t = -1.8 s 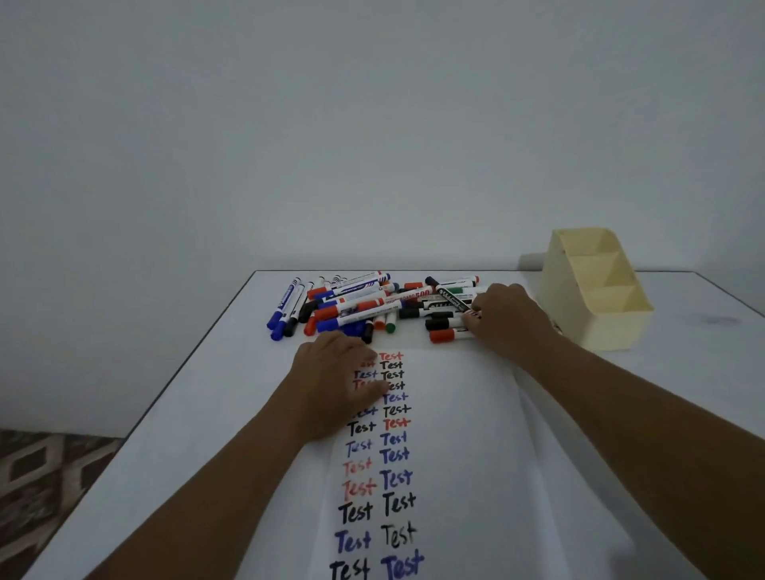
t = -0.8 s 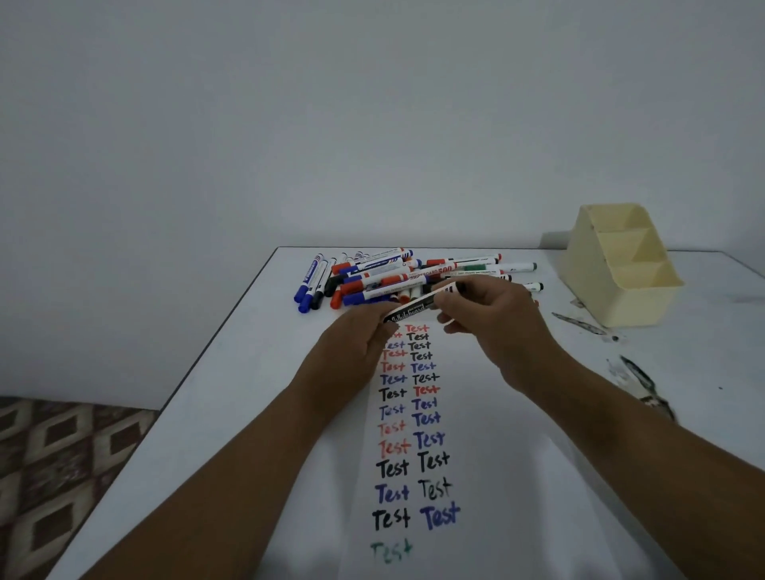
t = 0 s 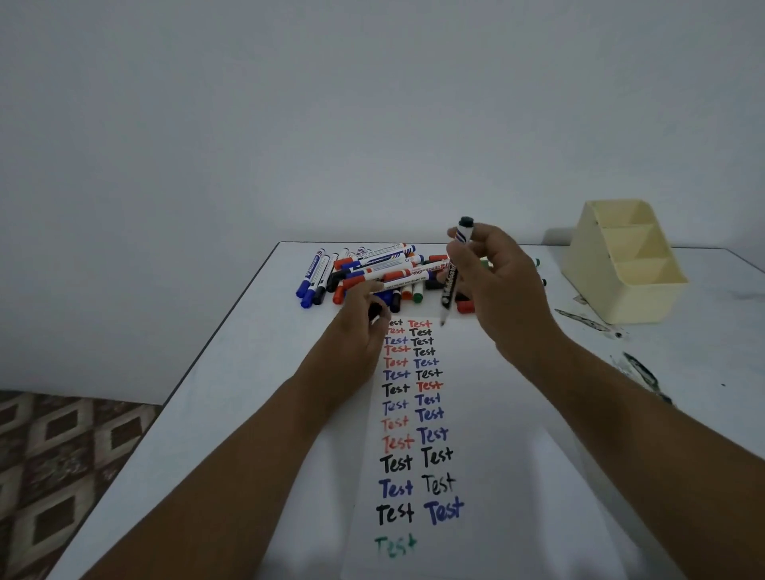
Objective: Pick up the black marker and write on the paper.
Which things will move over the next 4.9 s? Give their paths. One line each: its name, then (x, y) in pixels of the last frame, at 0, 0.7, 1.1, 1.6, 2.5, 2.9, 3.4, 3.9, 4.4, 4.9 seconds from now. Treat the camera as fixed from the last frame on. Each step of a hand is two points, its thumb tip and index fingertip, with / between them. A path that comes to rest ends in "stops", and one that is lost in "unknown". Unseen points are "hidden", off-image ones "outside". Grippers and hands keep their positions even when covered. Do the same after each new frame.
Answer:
black marker with printed white barrel: (454, 270) (436, 313) (431, 315) (427, 319) (425, 323) (421, 311) (423, 314) (416, 312) (437, 299) (494, 267)
black marker cap: (374, 311) (395, 317) (392, 320) (391, 324) (386, 325) (382, 312) (382, 314) (377, 311) (398, 297) (536, 236)
left hand: (389, 311)/(386, 290) (394, 322)/(396, 296) (393, 321)/(395, 303) (394, 325)/(395, 311) (397, 323)/(397, 298) (387, 309)/(385, 303) (379, 311)/(383, 308) (373, 309)/(379, 306) (416, 332)/(388, 280) (423, 353)/(412, 311)
right hand: (454, 241)/(450, 233) (421, 315)/(418, 302) (417, 318)/(415, 307) (414, 321)/(414, 310) (405, 325)/(405, 314) (408, 315)/(401, 300) (419, 314)/(405, 303) (421, 318)/(407, 307) (433, 300)/(424, 288) (480, 264)/(495, 255)

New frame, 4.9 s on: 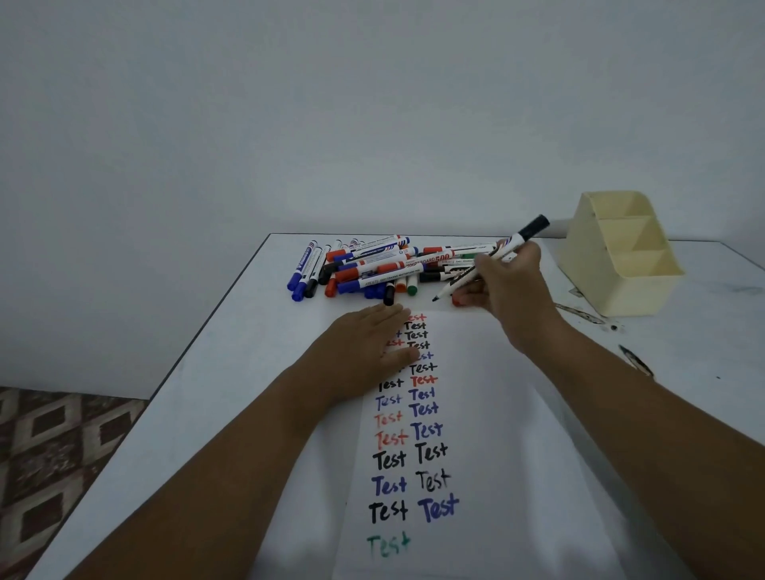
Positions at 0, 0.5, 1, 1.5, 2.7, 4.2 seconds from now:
black marker with printed white barrel: (491, 259) (486, 269) (483, 271) (482, 271) (492, 267) (443, 331)
black marker cap: (534, 227) (517, 235) (509, 239) (508, 238) (516, 233) hidden
right hand: (476, 256)/(492, 247) (445, 298)/(459, 287) (442, 299)/(455, 287) (446, 302)/(458, 290) (459, 298)/(469, 288) (461, 339)/(464, 330)

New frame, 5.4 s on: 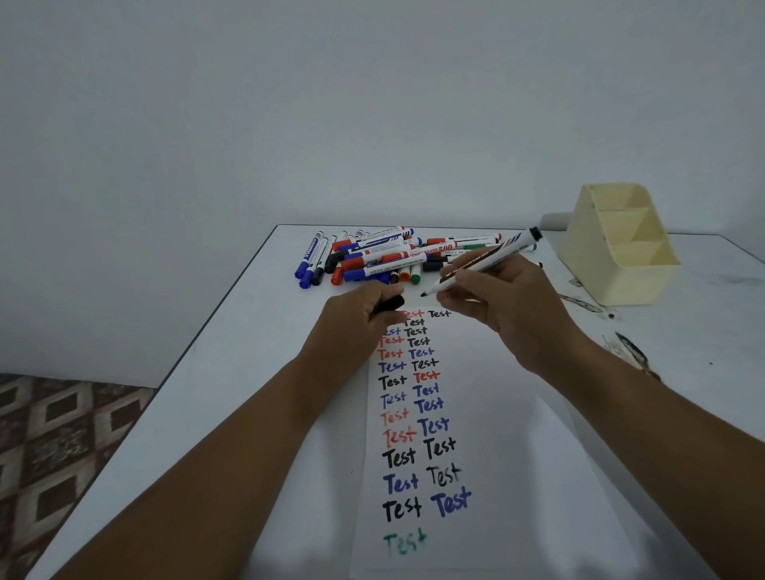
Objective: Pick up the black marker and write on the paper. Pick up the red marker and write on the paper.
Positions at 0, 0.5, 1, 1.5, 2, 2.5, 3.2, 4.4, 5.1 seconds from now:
black marker with printed white barrel: (483, 262) (442, 285) (439, 288) (465, 277) (606, 184) (649, 148) (613, 182) (600, 192) (600, 192)
black marker cap: (390, 304) (388, 303) (389, 308) (426, 305) (573, 236) (617, 192) hidden hidden hidden
red marker with white barrel: (517, 279) (517, 279) (517, 279) (517, 279) (517, 279) (517, 279) (517, 279) (464, 272) (423, 272)
red marker cap: (467, 288) (467, 288) (467, 288) (467, 288) (467, 288) (467, 288) (467, 288) (427, 275) (403, 289)
left hand: (401, 310)/(398, 283) (402, 307)/(403, 287) (397, 309)/(397, 304) (426, 330)/(403, 283) (428, 341)/(411, 306) (429, 340)/(412, 304) (429, 337)/(412, 304) (424, 316)/(406, 264) (405, 300)/(400, 287)
right hand: (461, 276)/(453, 272) (424, 300)/(421, 285) (415, 301)/(415, 289) (447, 289)/(447, 270) (591, 193)/(610, 126) (649, 154)/(661, 98) (592, 187)/(596, 160) (471, 280)/(462, 269) (426, 278)/(417, 268)

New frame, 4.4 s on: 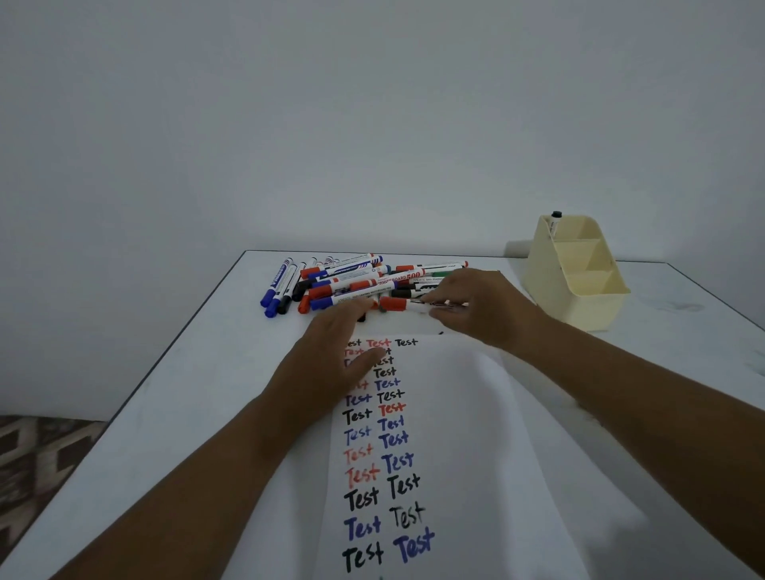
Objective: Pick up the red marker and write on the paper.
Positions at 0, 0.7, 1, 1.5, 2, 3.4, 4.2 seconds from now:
red marker with white barrel: (422, 306) (377, 310) (381, 309) (385, 302) (408, 311) (389, 338) (445, 303)
red marker cap: (392, 304) (367, 319) (355, 326) (334, 338) (359, 329) (361, 338) (477, 279)
left hand: (388, 347)/(370, 294) (369, 331)/(364, 317) (370, 330)/(364, 307) (383, 343)/(353, 303) (360, 332)/(361, 305) (385, 354)/(370, 307) (397, 382)/(377, 328)
right hand: (434, 309)/(425, 298) (389, 309)/(379, 299) (391, 306)/(383, 302) (405, 291)/(396, 284) (406, 316)/(403, 298) (398, 340)/(395, 328) (414, 313)/(432, 300)

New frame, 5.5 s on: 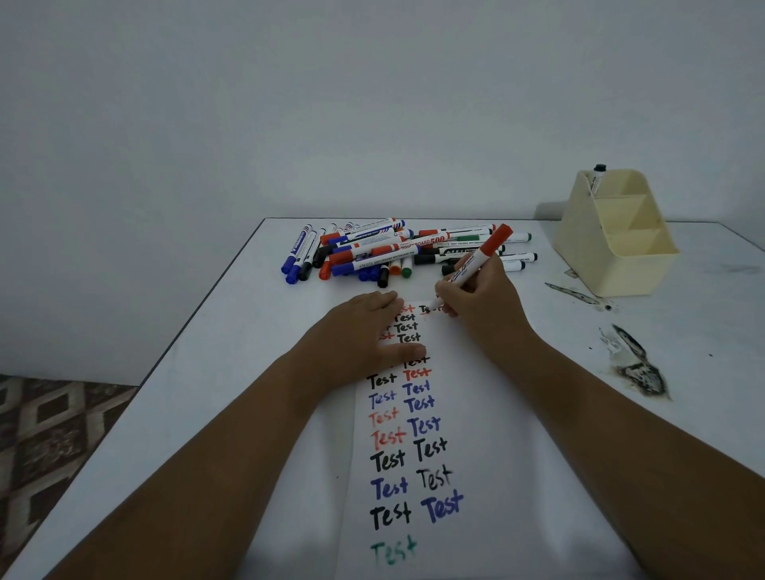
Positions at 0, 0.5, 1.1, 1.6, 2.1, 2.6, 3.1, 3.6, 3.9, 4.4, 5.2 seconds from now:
red marker with white barrel: (473, 265) (476, 265) (474, 266) (476, 266) (479, 266) (467, 250) (427, 309) (447, 286) (472, 260) (438, 287) (451, 265)
red marker cap: (497, 239) (500, 238) (494, 238) (498, 237) (501, 237) (468, 209) (426, 253) (383, 300) (394, 302) (387, 302) (414, 294)
left hand: (425, 349)/(403, 295) (425, 349)/(403, 295) (424, 349)/(403, 296) (424, 350)/(404, 296) (421, 365)/(404, 298) (426, 363)/(398, 280) (418, 319)/(417, 276) (403, 306)/(393, 264) (397, 310)/(393, 288) (394, 307)/(393, 293) (417, 327)/(396, 280)
right hand: (438, 282)/(458, 270) (442, 280)/(461, 268) (441, 284)/(460, 269) (446, 283)/(463, 269) (449, 280)/(467, 268) (447, 267)/(459, 272) (443, 320)/(445, 299) (445, 300)/(455, 294) (460, 272)/(470, 255) (421, 300)/(435, 279) (445, 266)/(460, 233)

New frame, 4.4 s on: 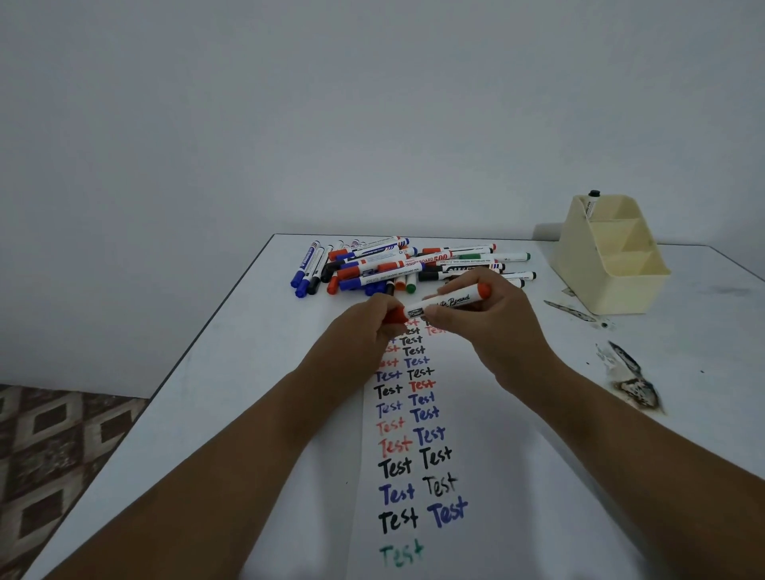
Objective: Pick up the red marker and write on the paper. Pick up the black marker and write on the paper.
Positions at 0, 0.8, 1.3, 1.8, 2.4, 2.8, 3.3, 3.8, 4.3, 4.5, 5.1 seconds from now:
red marker with white barrel: (445, 301) (457, 282) (644, 161) (607, 196) (590, 215) stops
red marker cap: (394, 316) (420, 309) (613, 199) hidden hidden hidden hidden hidden hidden hidden hidden
black marker with white barrel: (491, 285) (491, 285) (491, 285) (491, 285) (491, 285) (491, 288) (440, 290) (416, 281) (422, 277) (447, 266) (426, 306)
black marker cap: (453, 287) (453, 287) (453, 287) (453, 287) (453, 287) (461, 292) (410, 296) (393, 306) (374, 318) (374, 301) (396, 312)
left hand: (401, 321)/(400, 308) (423, 340)/(403, 295) (425, 350)/(412, 312) (425, 349)/(413, 313) (424, 348)/(410, 312) (425, 345)/(409, 308) (423, 325)/(411, 273) (401, 307)/(397, 297) (415, 314)/(389, 273) (386, 301)/(381, 285) (400, 313)/(402, 300)
right hand: (428, 314)/(441, 294) (450, 283)/(464, 252) (645, 159)/(661, 113) (608, 197)/(605, 181) (512, 257)/(503, 246) (496, 293)/(491, 285) (445, 297)/(433, 284) (420, 285)/(414, 274) (432, 275)/(426, 268) (452, 260)/(446, 254) (426, 318)/(420, 303)

